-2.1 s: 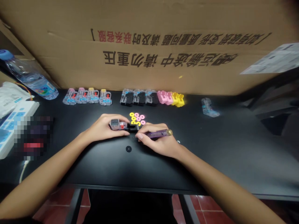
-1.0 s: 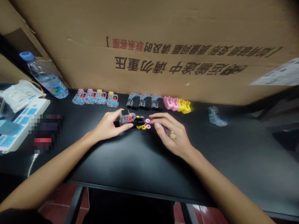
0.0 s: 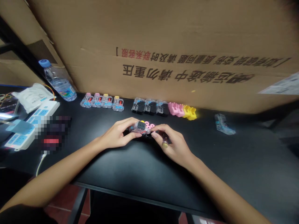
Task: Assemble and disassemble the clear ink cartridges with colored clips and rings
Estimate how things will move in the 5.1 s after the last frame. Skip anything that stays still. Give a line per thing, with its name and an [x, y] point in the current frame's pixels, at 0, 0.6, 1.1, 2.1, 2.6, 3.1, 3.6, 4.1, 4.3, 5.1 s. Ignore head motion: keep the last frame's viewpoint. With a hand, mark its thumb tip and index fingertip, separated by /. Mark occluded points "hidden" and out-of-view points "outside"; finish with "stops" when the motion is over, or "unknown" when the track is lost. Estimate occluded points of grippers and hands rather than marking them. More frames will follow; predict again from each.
purple screwdriver with gold cap: [164, 142] [161, 147] [178, 129] [196, 124] [200, 118] [150, 120] [141, 119] [136, 120] [136, 120] [133, 134]
clear cartridge with black cap: [141, 128] [141, 132] [122, 115] [127, 111] [125, 106] [123, 105] [110, 129] [101, 125] [101, 125] [91, 121]
clear cartridge with black cap: [138, 105] [138, 105] [138, 105] [138, 105] [138, 105] [138, 105] [134, 106] [131, 109] [130, 109] [126, 121]
black plastic clip: [148, 135] [150, 139] [166, 119] [184, 124] [189, 124] stops
black plastic clip: [141, 108] [141, 108] [141, 108] [141, 108] [141, 108] [141, 108] [138, 111] [135, 115] [134, 115] [130, 127]
left hand: [141, 134]/[143, 127] [140, 136]/[142, 130] [127, 117]/[125, 109] [126, 120]/[130, 114] [126, 120]/[127, 107] [123, 117]/[126, 106] [114, 124]/[110, 127] [104, 102]/[97, 94] [105, 104]/[98, 97] [101, 120]/[97, 93]
right hand: [152, 134]/[150, 131] [153, 135]/[153, 139] [170, 121]/[173, 128] [191, 124]/[190, 127] [196, 118]/[193, 115] [148, 116]/[146, 109] [139, 117]/[135, 112] [133, 119]/[131, 110] [133, 119]/[131, 110] [130, 132]/[127, 121]

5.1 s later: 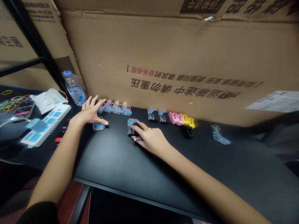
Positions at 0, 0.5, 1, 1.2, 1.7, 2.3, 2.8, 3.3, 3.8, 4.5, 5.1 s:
purple screwdriver with gold cap: [138, 139] [157, 146] [172, 147] [171, 148] [188, 135] [172, 139] [171, 145] [175, 147] [173, 150] [172, 144] [173, 145]
clear cartridge with black cap: [132, 126] [135, 131] [142, 137] [140, 133] [138, 140] [137, 140] [138, 139] stops
black plastic clip: [135, 131] [140, 134] [156, 138] [156, 139] [150, 146] [150, 147] [150, 146] [149, 144] stops
left hand: [108, 124]/[106, 100] [138, 141]/[143, 121] [140, 147]/[150, 128] [144, 150]/[152, 133] [145, 151]/[148, 142] [144, 153]/[147, 142] [144, 152]/[147, 141] [144, 151]/[147, 140] [145, 151]/[147, 140] [144, 149]/[147, 139] [143, 149]/[147, 135]
right hand: [135, 137]/[132, 126] [150, 139]/[146, 130] [159, 140]/[154, 134] [155, 144]/[153, 137] [176, 129]/[164, 125] [157, 134]/[156, 141] [155, 141]/[151, 144] [157, 140]/[152, 146] [156, 145]/[151, 150] [154, 137]/[149, 146] [155, 138]/[151, 147]

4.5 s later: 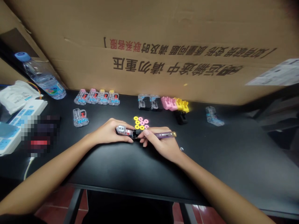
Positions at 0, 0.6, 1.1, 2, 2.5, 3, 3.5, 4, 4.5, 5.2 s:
purple screwdriver with gold cap: [162, 135] [163, 136] [180, 130] [160, 133] [153, 139] [157, 135] [163, 135] [156, 137] stops
clear cartridge with black cap: [124, 131] [124, 131] [120, 125] [127, 131] [115, 112] [115, 111] [127, 119] [134, 125] [134, 124] [135, 128]
black plastic clip: [136, 135] [137, 134] [136, 127] [138, 128] [130, 111] [130, 111] [140, 124] [139, 130] [139, 131] [141, 135]
small black ring: hidden hidden hidden hidden [131, 134] [139, 133] stops
left hand: [133, 143]/[136, 130] [132, 142]/[136, 126] [131, 133]/[134, 121] [131, 135]/[138, 124] [126, 115]/[122, 110] [126, 116]/[121, 109] [133, 128]/[129, 120] [134, 132]/[135, 124] [133, 131]/[134, 123] [133, 133]/[138, 125]
right hand: [142, 129]/[138, 138] [143, 130]/[140, 139] [157, 119]/[152, 130] [141, 127]/[140, 135] [138, 134]/[136, 140] [142, 131]/[146, 141] [150, 125]/[143, 126] [141, 132]/[137, 130] [140, 133]/[138, 132] [144, 130]/[143, 133]

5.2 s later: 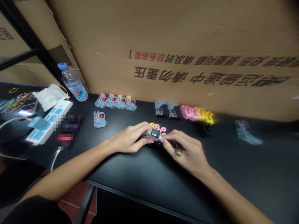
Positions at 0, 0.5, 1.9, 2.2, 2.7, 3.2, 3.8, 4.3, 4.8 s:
purple screwdriver with gold cap: [177, 149] [197, 134] hidden [244, 132] [236, 129] [219, 122] [176, 129] [170, 129] [165, 119]
clear cartridge with black cap: [154, 135] [138, 117] [123, 121] stops
black plastic clip: [161, 143] [176, 125] hidden [228, 132] [220, 128] stops
left hand: [151, 140]/[157, 133] [140, 122]/[139, 110] [127, 118]/[125, 112] [127, 118]/[125, 112] [127, 118]/[125, 113] [127, 118]/[125, 113] [130, 119]/[130, 116] stops
right hand: [163, 138]/[163, 142] [184, 128]/[184, 132] unknown

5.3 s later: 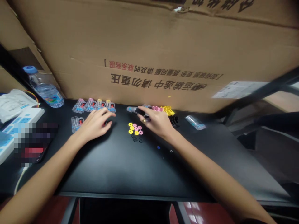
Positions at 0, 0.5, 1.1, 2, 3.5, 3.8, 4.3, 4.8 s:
purple screwdriver with gold cap: [146, 119] [147, 136] [139, 137] [149, 131] [157, 129] [152, 129] [153, 132] [153, 133]
clear cartridge with black cap: [133, 110] [118, 122] [117, 122] [120, 126] [123, 136] stops
black plastic clip: [140, 111] [125, 122] [126, 120] [128, 125] [135, 141] stops
left hand: [112, 122]/[115, 117] [122, 127]/[121, 120] [122, 125]/[119, 118] [123, 129]/[122, 123] [131, 146]/[125, 139] [130, 146]/[129, 137] [129, 144]/[128, 137] [128, 145]/[126, 133]
right hand: [140, 115]/[137, 108] [139, 132]/[133, 126] [135, 134]/[129, 129] [142, 131]/[139, 119] [153, 126]/[144, 130] [144, 126]/[141, 133] [137, 131]/[138, 135] [137, 131]/[138, 135]

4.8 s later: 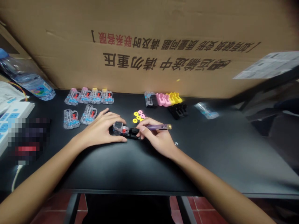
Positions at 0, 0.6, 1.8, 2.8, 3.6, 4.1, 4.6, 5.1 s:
purple screwdriver with gold cap: [156, 127] [156, 128] [157, 135] [161, 128] [157, 133] [149, 133] [151, 131] [150, 138]
clear cartridge with black cap: [121, 129] [121, 130] [120, 128] [121, 128] [118, 124] [112, 113] [125, 118] [125, 120]
black plastic clip: [134, 134] [134, 135] [133, 133] [135, 132] [132, 128] [127, 117] [135, 125] [133, 131]
small black ring: hidden hidden hidden hidden [126, 142] [133, 131] hidden hidden
left hand: [127, 140]/[126, 126] [131, 141]/[130, 130] [129, 139]/[130, 127] [130, 140]/[131, 127] [129, 134]/[127, 123] [125, 119]/[118, 110] [128, 126]/[127, 118] [127, 128]/[128, 121]
right hand: [137, 126]/[138, 130] [138, 128]/[137, 132] [140, 134]/[136, 139] [142, 124]/[138, 132] [138, 133]/[136, 139] [135, 133]/[135, 137] [142, 126]/[136, 122] [136, 133]/[135, 130]

